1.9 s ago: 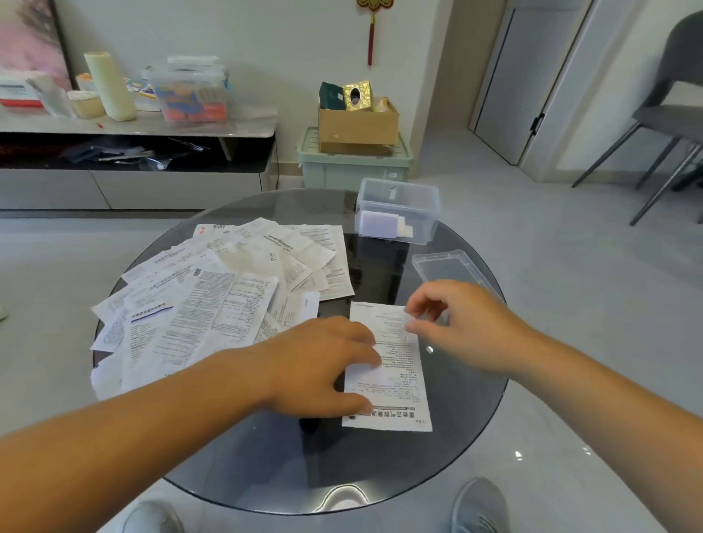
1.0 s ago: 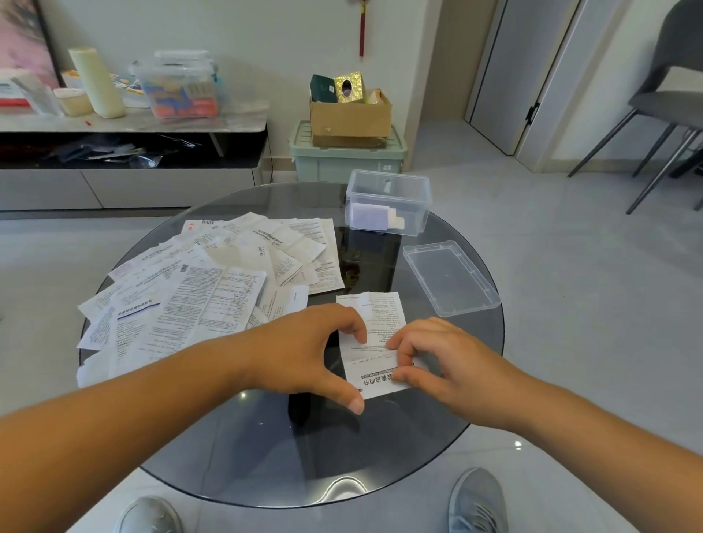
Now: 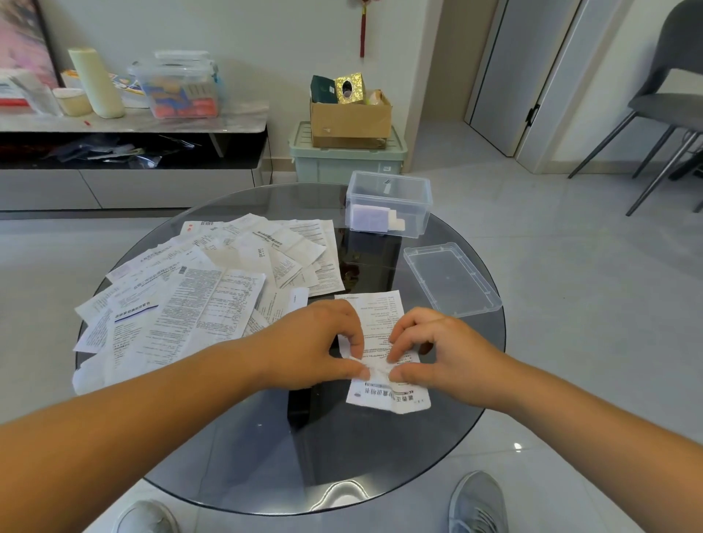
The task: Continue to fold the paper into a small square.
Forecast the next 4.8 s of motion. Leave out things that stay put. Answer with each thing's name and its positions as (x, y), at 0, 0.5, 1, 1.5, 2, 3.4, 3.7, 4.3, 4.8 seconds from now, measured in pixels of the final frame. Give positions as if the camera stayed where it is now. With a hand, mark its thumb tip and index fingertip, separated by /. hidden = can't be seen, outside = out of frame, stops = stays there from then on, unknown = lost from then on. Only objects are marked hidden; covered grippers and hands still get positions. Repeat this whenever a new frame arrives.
narrow white printed leaflet: (378, 347) (373, 325) (379, 316) (369, 319) (376, 322) (375, 285) (372, 325) stops
left hand: (370, 370)/(361, 356) (354, 309)/(354, 330) (368, 346)/(374, 315) (359, 371)/(372, 341) (377, 322)/(370, 295) (353, 290)/(356, 286) (349, 326)/(346, 328) (343, 347)/(366, 334) (339, 364)/(355, 346)
right hand: (388, 376)/(384, 362) (401, 333)/(398, 325) (374, 322)/(389, 273) (413, 353)/(382, 344) (412, 346)/(389, 339) (397, 291)/(396, 293) (395, 328)/(395, 335) (385, 321)/(382, 313) (389, 331)/(381, 299)

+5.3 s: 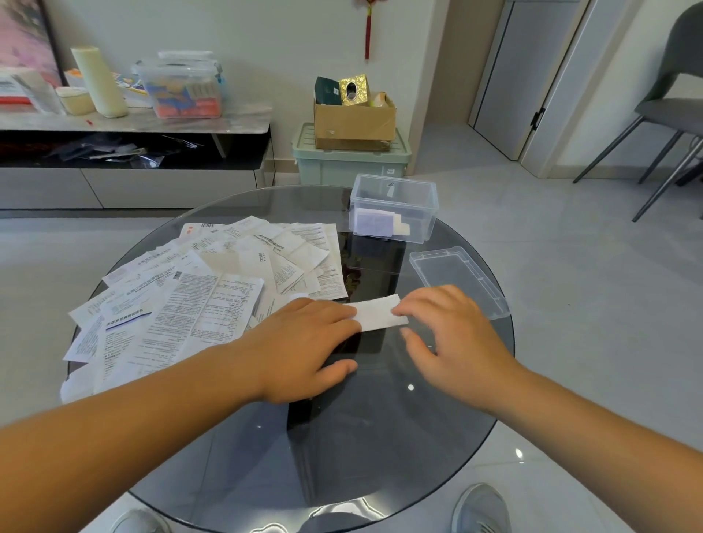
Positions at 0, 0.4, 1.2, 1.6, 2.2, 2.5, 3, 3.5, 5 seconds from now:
wide two-column printed leaflet: (194, 326) (194, 326) (194, 326) (184, 350) (285, 381) (356, 412) (359, 425) (360, 420) (369, 371)
left hand: (358, 359)/(364, 328) (365, 342)/(368, 313) (211, 308)/(177, 282) (199, 333)/(167, 286) (275, 356)/(284, 340) (323, 480)/(342, 410) outside/(356, 402) (339, 516)/(351, 410) (348, 400)/(354, 382)
right hand: (405, 325)/(394, 314) (386, 344)/(385, 325) (284, 327)/(282, 320) (227, 311)/(243, 291) (335, 323)/(333, 319) (395, 372)/(390, 368) outside/(383, 434) (387, 506)/(380, 431) (383, 361)/(385, 309)

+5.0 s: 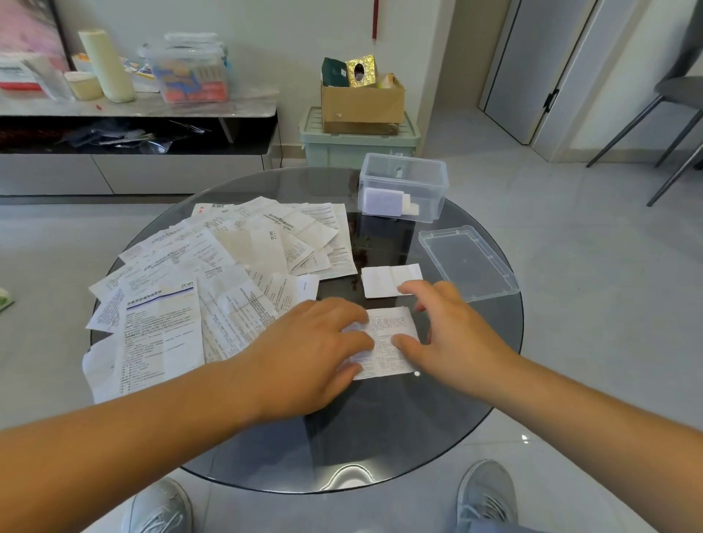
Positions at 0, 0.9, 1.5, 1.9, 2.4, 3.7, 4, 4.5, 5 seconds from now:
wide two-column printed leaflet: (379, 342) (374, 344) (360, 357) (381, 328) (377, 348) (379, 361) (371, 346) (371, 350) (377, 345)
left hand: (358, 369)/(364, 353) (359, 360)/(347, 352) (369, 359)/(361, 318) (362, 316)/(359, 316) (374, 363)/(367, 341) (351, 380)/(362, 367) (352, 413)/(369, 366) (337, 401)/(345, 389) (381, 368)/(373, 303)
right hand: (392, 334)/(395, 284) (420, 369)/(407, 366) (399, 351)/(397, 338) (398, 306)/(396, 306) (377, 342)/(382, 347) (378, 349)/(369, 339) (385, 385)/(375, 376) (426, 383)/(411, 375) (385, 347)/(392, 313)

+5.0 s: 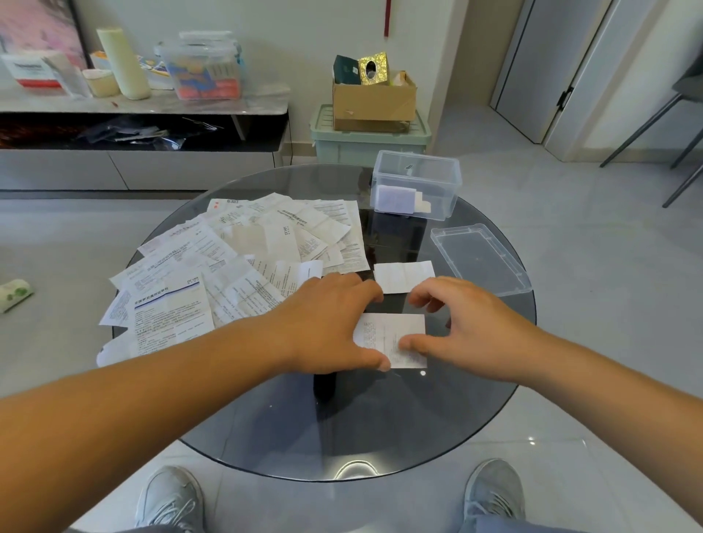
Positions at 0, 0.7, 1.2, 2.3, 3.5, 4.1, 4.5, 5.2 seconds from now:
wide two-column printed leaflet: (390, 340) (387, 343) (402, 264) (404, 271) (413, 227) (375, 323) (385, 333) (379, 334)
left hand: (394, 362)/(386, 299) (386, 350)/(373, 321) (385, 247)/(381, 240) (388, 250)/(372, 234) (400, 237)/(398, 233) (369, 352)/(369, 338) (372, 328)/(361, 326) (329, 371)/(367, 353)
right hand: (398, 341)/(405, 308) (387, 361)/(395, 326) (423, 245)/(415, 245) (413, 243)/(408, 236) (437, 203)/(431, 213) (413, 339)/(410, 343) (391, 336)/(392, 298) (403, 348)/(385, 351)

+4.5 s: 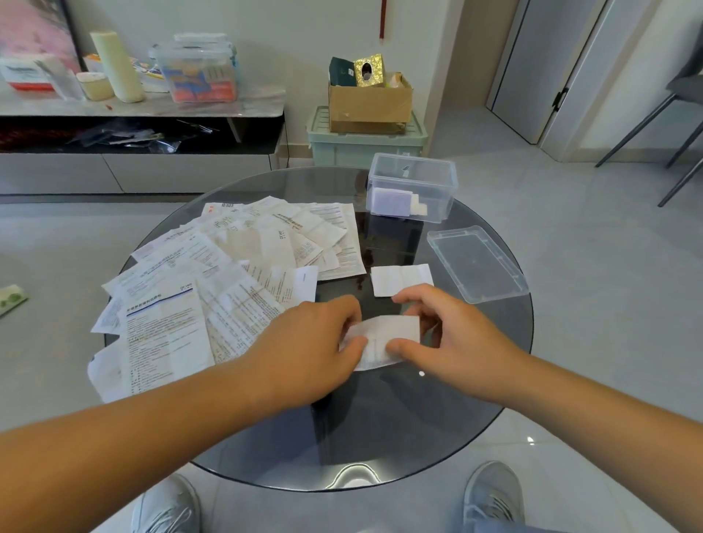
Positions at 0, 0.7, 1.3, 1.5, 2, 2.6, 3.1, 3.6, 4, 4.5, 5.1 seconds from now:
wide two-column printed leaflet: (381, 339) (375, 339) (385, 370) (385, 383) (391, 425) (387, 422) (386, 396) (388, 391) (393, 398) (388, 395) (386, 398)
left hand: (368, 334)/(357, 332) (325, 377)/(364, 359) (396, 481)/(406, 412) (386, 460)/(384, 412) (398, 488)/(395, 432) (391, 506)/(381, 441) (376, 373)/(374, 381) (404, 402)/(383, 372) (396, 409)/(390, 394) (398, 420)/(386, 394) (374, 414)/(386, 390)
right hand: (388, 342)/(388, 303) (400, 354)/(382, 357) (405, 439)/(386, 404) (407, 472)/(390, 415) (403, 482)/(403, 435) (407, 444)/(411, 436) (395, 395)/(396, 373) (389, 399)/(393, 367) (383, 413)/(390, 376) (379, 420)/(398, 373) (404, 418)/(402, 377)

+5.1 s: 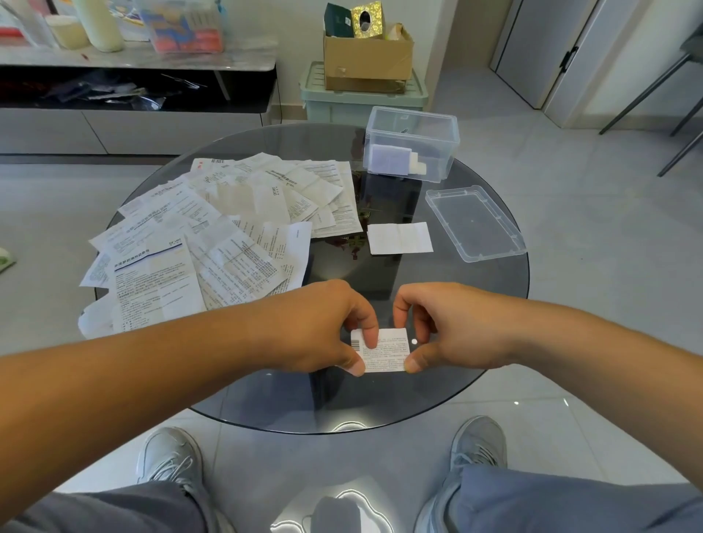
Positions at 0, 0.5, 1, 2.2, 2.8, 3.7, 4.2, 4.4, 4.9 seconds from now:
wide two-column printed leaflet: (381, 349) (383, 348) (384, 347) (394, 233) (395, 237) (398, 235) stops
left hand: (370, 365)/(382, 343) (372, 364)/(364, 321) (389, 354)/(372, 324) (383, 225)/(382, 206) (395, 252)/(383, 220) (400, 250)/(383, 201) (396, 249)/(379, 198) (396, 249)/(379, 198) (388, 251)/(377, 203)
right hand: (398, 368)/(397, 330) (403, 364)/(392, 314) (381, 360)/(386, 321) (402, 222)/(396, 217) (395, 227)/(388, 220) (401, 228)/(392, 203) (410, 217)/(398, 200) (411, 214)/(400, 199) (401, 235)/(396, 208)

